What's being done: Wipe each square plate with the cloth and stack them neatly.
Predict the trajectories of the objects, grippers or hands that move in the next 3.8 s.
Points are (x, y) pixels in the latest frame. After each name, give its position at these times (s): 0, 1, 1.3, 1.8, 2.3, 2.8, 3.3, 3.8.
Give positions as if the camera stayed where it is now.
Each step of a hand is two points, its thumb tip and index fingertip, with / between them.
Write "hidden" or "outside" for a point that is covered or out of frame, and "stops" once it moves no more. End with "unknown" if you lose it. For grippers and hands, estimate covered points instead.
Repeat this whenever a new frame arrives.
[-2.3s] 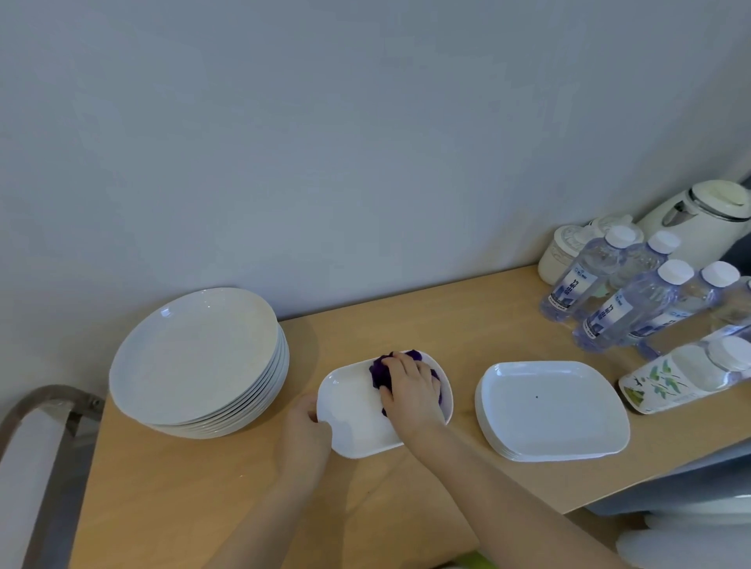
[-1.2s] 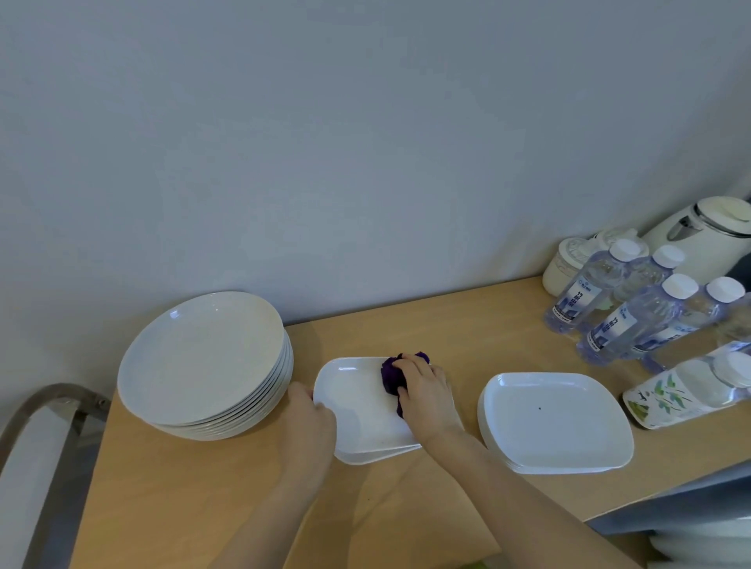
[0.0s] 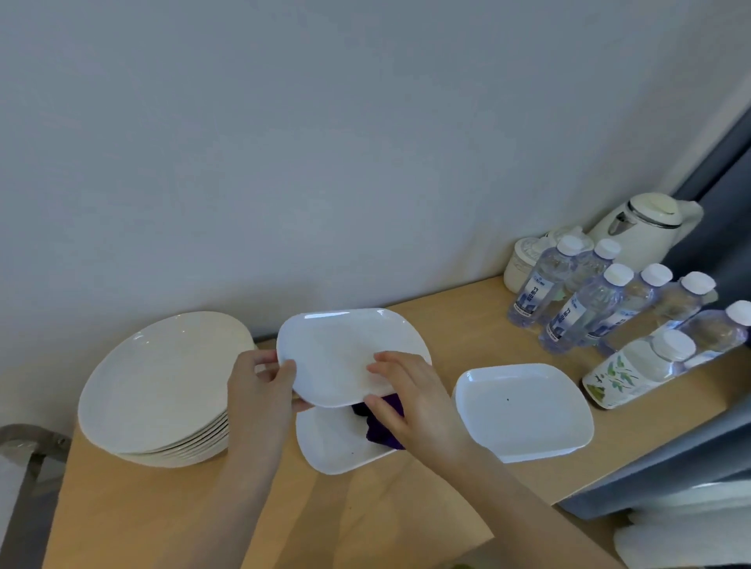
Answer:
purple cloth: (383, 422) (383, 422) (383, 422) (383, 422) (383, 422) (400, 403) (370, 396) (337, 394)
white square plate: (352, 355) (521, 408) (525, 409) (522, 410) (519, 403) (529, 408) stops
white square plate: (350, 432) (350, 432) (350, 432) (350, 432) (350, 432) (350, 432) (362, 418) (355, 414)
left hand: (288, 362)/(282, 354) (457, 404)/(457, 395) (467, 405)/(463, 396) (494, 433)/(499, 398) (516, 475)/(504, 440) (405, 429)/(408, 407) (340, 451)/(304, 404) (332, 470)/(300, 402)
right hand: (368, 393)/(369, 368) (537, 450)/(529, 423) (541, 450)/(534, 421) (541, 450)/(533, 418) (534, 424)/(530, 403) (440, 384)/(429, 372) (372, 423)/(368, 377) (334, 407)/(335, 372)

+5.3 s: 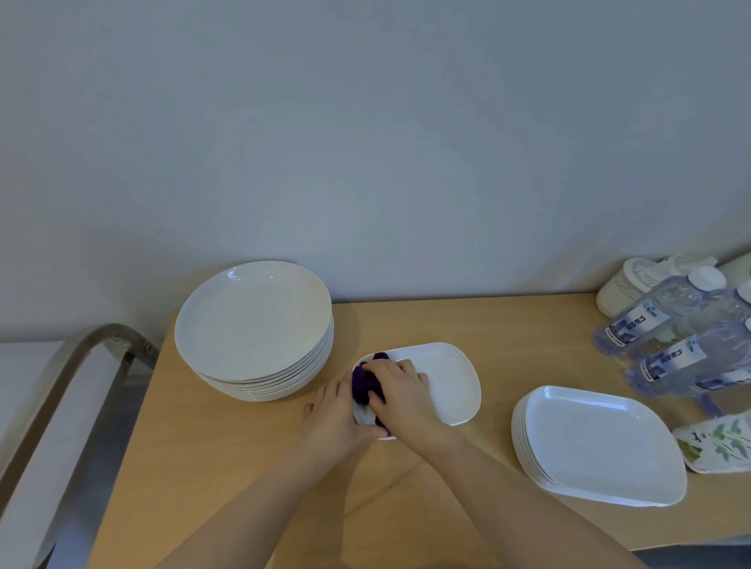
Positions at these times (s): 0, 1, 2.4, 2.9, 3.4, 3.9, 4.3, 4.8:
purple cloth: (367, 384) (416, 393) (431, 378) (429, 378) (387, 381) (420, 373) (433, 406) (443, 412)
white square plate: (417, 388) (420, 397) (415, 398) (413, 397) (410, 395) (386, 389) (362, 373) (370, 358)
left hand: (390, 430)/(356, 367) (385, 429)/(353, 365) (373, 407)/(362, 396) (355, 407)/(353, 406) (355, 386)/(363, 376) (326, 381)/(336, 367) (296, 364)/(306, 355) (303, 359)/(307, 346)
right hand: (373, 389)/(362, 366) (418, 395)/(422, 370) (437, 389)/(438, 362) (439, 387)/(429, 361) (396, 392)/(387, 365) (430, 378)/(423, 352) (434, 393)/(439, 373) (421, 385)/(427, 357)

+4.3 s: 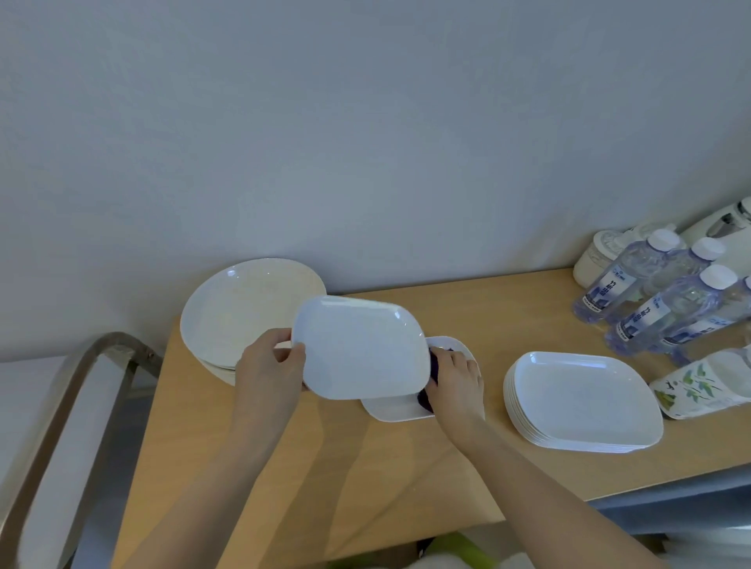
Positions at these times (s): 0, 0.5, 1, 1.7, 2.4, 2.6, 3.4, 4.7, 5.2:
purple cloth: (429, 381) (439, 386) (439, 386) (439, 386) (439, 386) (439, 386) (439, 386) (424, 367) (412, 361)
white square plate: (360, 348) (366, 337) (445, 340) (555, 377) (593, 392) (594, 393) stops
white square plate: (410, 398) (410, 398) (410, 398) (410, 398) (410, 398) (410, 398) (410, 398) (410, 398) (418, 378)
left hand: (298, 344)/(308, 333) (304, 340)/(307, 329) (377, 334)/(388, 333) (527, 434)/(533, 405) (572, 428)/(577, 396) (574, 430)/(580, 396) (568, 470)/(553, 427) (355, 391)/(358, 373) (359, 396)/(361, 387)
right hand: (429, 368)/(433, 350) (415, 355)/(419, 330) (467, 383)/(458, 352) (574, 440)/(570, 405) (602, 452)/(601, 425) (606, 461)/(608, 425) (595, 420)/(597, 397) (424, 384)/(427, 350) (413, 371)/(418, 336)

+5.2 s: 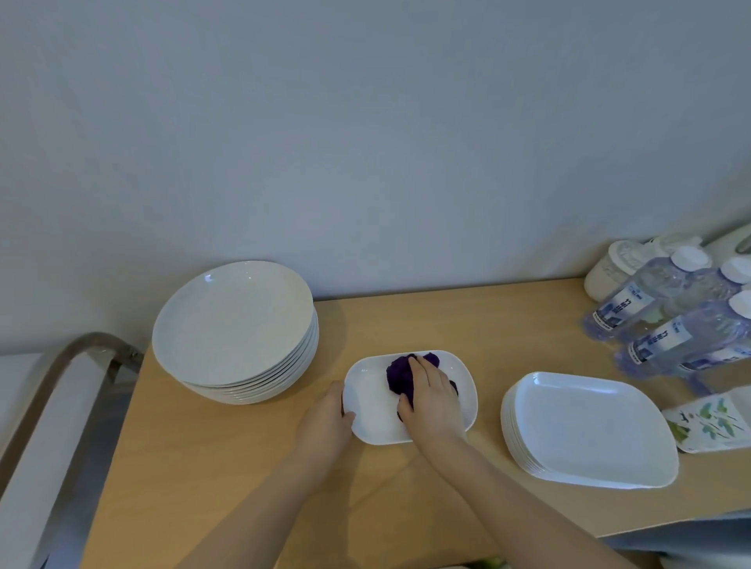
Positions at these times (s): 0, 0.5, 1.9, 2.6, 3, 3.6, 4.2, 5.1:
purple cloth: (405, 377) (360, 388) (396, 415) (378, 378) (382, 375) (378, 410) (441, 396) (441, 419)
white square plate: (410, 397) (411, 398) (407, 398) (407, 398) (406, 399) (407, 403) (394, 386) (394, 350)
left hand: (346, 413)/(349, 403) (348, 409)/(351, 397) (347, 417)/(353, 400) (344, 413)/(360, 394) (342, 418)/(355, 392) (347, 425)/(356, 394) (339, 399)/(351, 365) (323, 364)/(343, 335)
right hand: (406, 388)/(412, 350) (364, 398)/(356, 365) (405, 415)/(392, 399) (383, 380)/(375, 357) (390, 379)/(381, 361) (382, 418)/(380, 384) (445, 396)/(446, 368) (400, 402)/(416, 354)

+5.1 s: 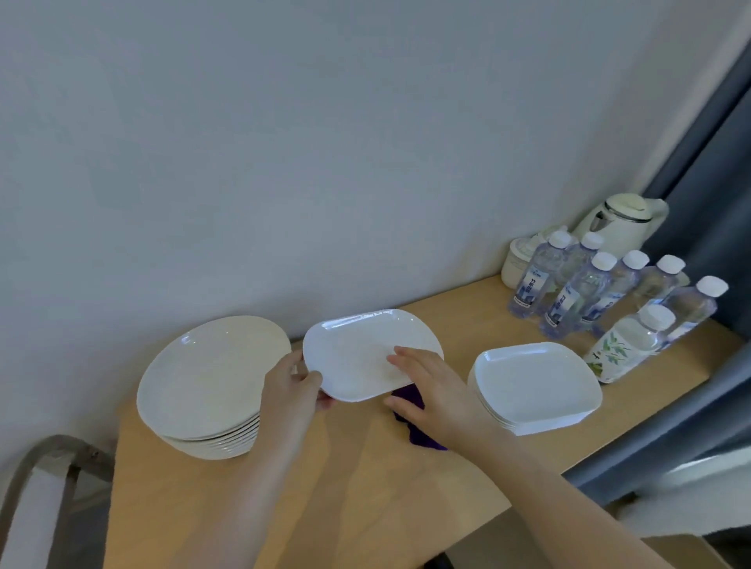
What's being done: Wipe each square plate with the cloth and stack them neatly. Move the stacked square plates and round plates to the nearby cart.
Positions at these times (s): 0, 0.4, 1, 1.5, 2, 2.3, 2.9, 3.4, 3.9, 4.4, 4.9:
white square plate: (371, 353) (458, 358) (548, 377) (549, 382) (542, 381) (539, 382) (532, 382) (532, 386) (533, 385) (469, 470) outside
stack of white square plates: (535, 393) (535, 393) (535, 393) (535, 393) (535, 393) (535, 393) (534, 389) (533, 390) (536, 391) (472, 476) outside
left hand: (314, 381)/(326, 352) (399, 380)/(411, 355) (488, 393)/(510, 375) (492, 406)/(506, 386) (501, 413)/(502, 377) (505, 409)/(500, 380) (487, 389)/(492, 393) (485, 385)/(491, 394) (500, 401)/(491, 399) (449, 508)/(428, 518) outside
right hand: (386, 396)/(389, 354) (472, 406)/(471, 379) (561, 444)/(562, 414) (556, 415)/(543, 390) (552, 412)/(540, 395) (571, 382)/(559, 360) (571, 378)/(577, 363) (568, 378)/(569, 361) (564, 366)/(556, 341) (489, 420)/(471, 387) outside

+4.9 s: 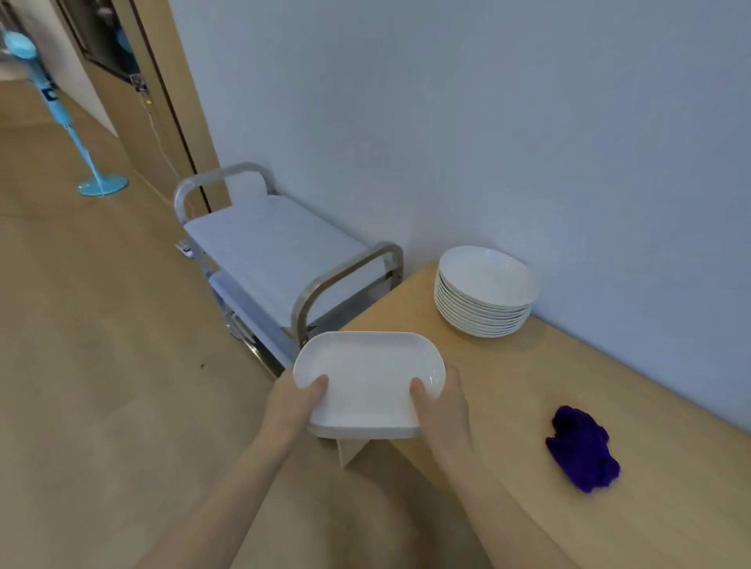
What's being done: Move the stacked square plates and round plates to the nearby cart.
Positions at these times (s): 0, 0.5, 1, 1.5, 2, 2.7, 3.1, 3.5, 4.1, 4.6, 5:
white square plate: (368, 380) (251, 332) (219, 278) (219, 255) (218, 235) (255, 216) (264, 206) (266, 199) (278, 198) stops
stack of white square plates: (368, 387) (261, 348) (227, 300) (229, 279) (234, 260) (265, 240) (274, 230) (276, 223) (288, 221) stops
left hand: (324, 375)/(318, 371) (208, 340)/(207, 338) (184, 282)/(180, 288) (187, 254)/(184, 258) (192, 230)/(193, 231) (235, 206)/(234, 211) (248, 197)/(246, 203) (254, 187)/(256, 195) (266, 194)/(269, 192) stops
right hand: (417, 378)/(431, 358) (294, 321)/(303, 302) (255, 268)/(264, 256) (252, 250)/(262, 242) (245, 236)/(258, 232) (276, 220)/(288, 219) (280, 211)/(292, 210) (278, 208)/(289, 207) (287, 204)/(299, 203) stops

